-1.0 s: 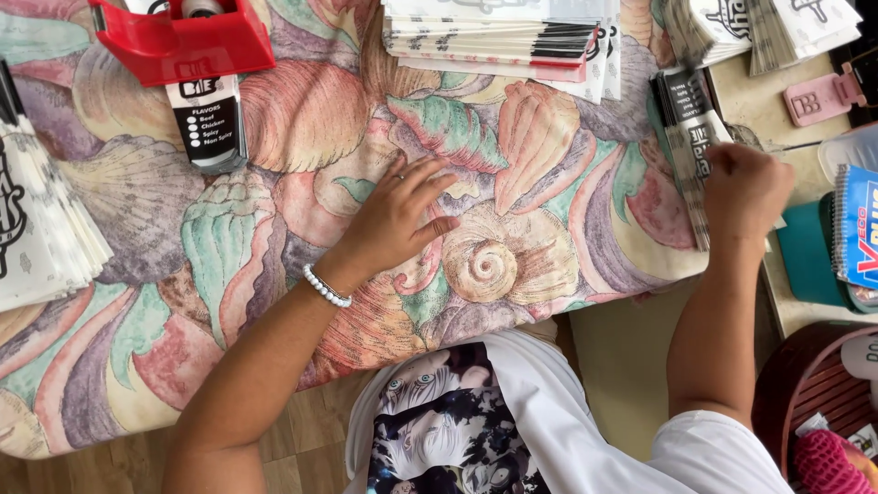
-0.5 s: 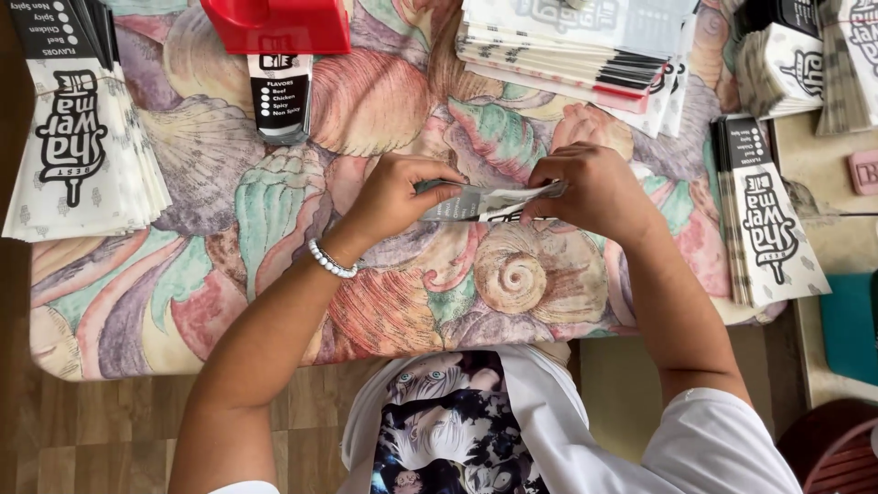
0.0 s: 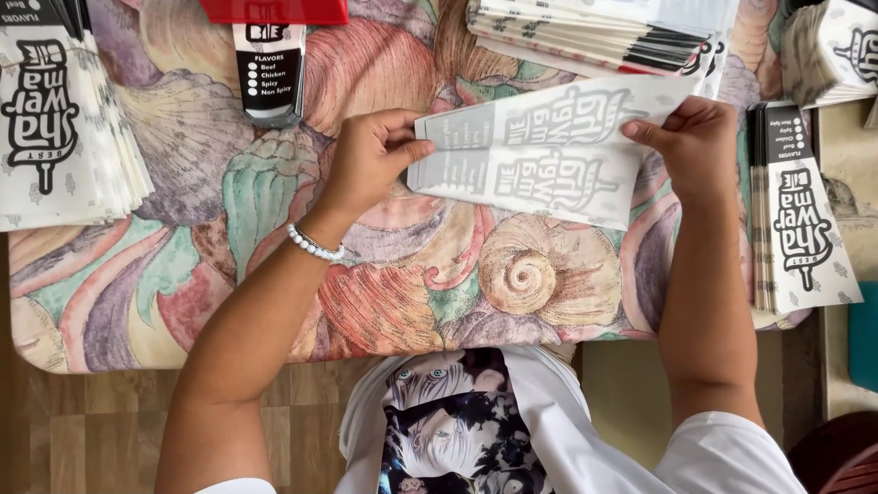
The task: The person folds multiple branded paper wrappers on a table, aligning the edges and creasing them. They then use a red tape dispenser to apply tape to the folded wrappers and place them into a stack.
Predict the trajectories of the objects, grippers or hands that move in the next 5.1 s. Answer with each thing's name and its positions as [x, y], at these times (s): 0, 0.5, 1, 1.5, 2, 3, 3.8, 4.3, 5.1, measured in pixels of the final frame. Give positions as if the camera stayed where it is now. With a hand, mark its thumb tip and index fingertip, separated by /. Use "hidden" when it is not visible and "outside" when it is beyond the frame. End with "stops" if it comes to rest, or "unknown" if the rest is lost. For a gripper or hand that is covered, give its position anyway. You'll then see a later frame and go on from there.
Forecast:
shawarma paper wrapper: [528, 167] [510, 179] [532, 216] [532, 216] [532, 216] hidden hidden hidden hidden
shawarma paper wrapper: hidden [690, 87] [551, 164] [549, 161] [533, 175] [505, 183] hidden hidden hidden
shawarma paper wrapper: hidden hidden hidden hidden hidden [682, 124] [516, 174] [535, 177] [531, 179]
left hand: [435, 149]/[435, 127] [421, 151]/[428, 137] [442, 162]/[446, 121] [409, 178]/[419, 171] [479, 203]/[501, 150] [470, 174]/[460, 101] [478, 221]/[475, 114] [477, 211]/[480, 166] [484, 215]/[517, 175]
right hand: [619, 131]/[637, 117] [784, 100]/[815, 83] [661, 138]/[657, 130] [654, 144]/[656, 118] [736, 47]/[767, 34] [736, 124]/[761, 113] [521, 227]/[507, 116] [747, 206]/[807, 183] [801, 214]/[793, 218]

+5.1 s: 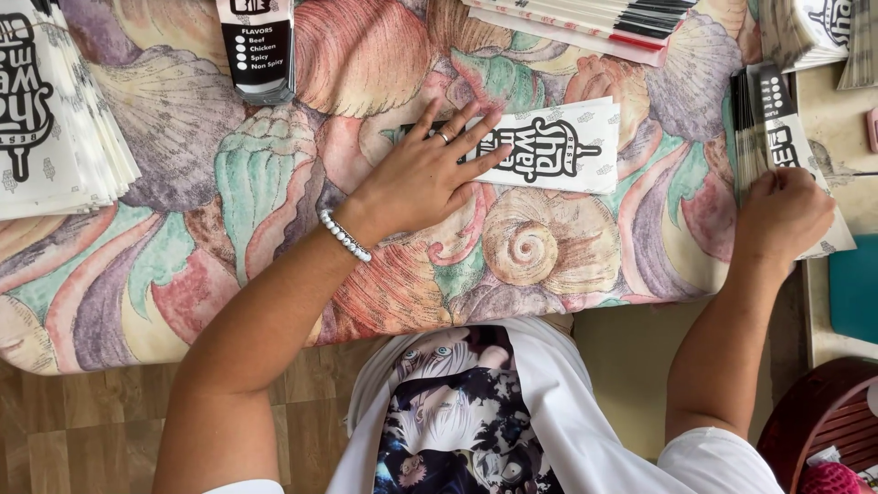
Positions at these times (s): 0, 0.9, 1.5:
shawarma paper wrapper: [787, 154] [516, 137] [535, 110]
left hand: [483, 187]/[514, 145] [452, 126]/[458, 115] [442, 111]/[422, 86]
right hand: [778, 177]/[770, 181] [565, 124]/[638, 20] [631, 83]/[648, 69]

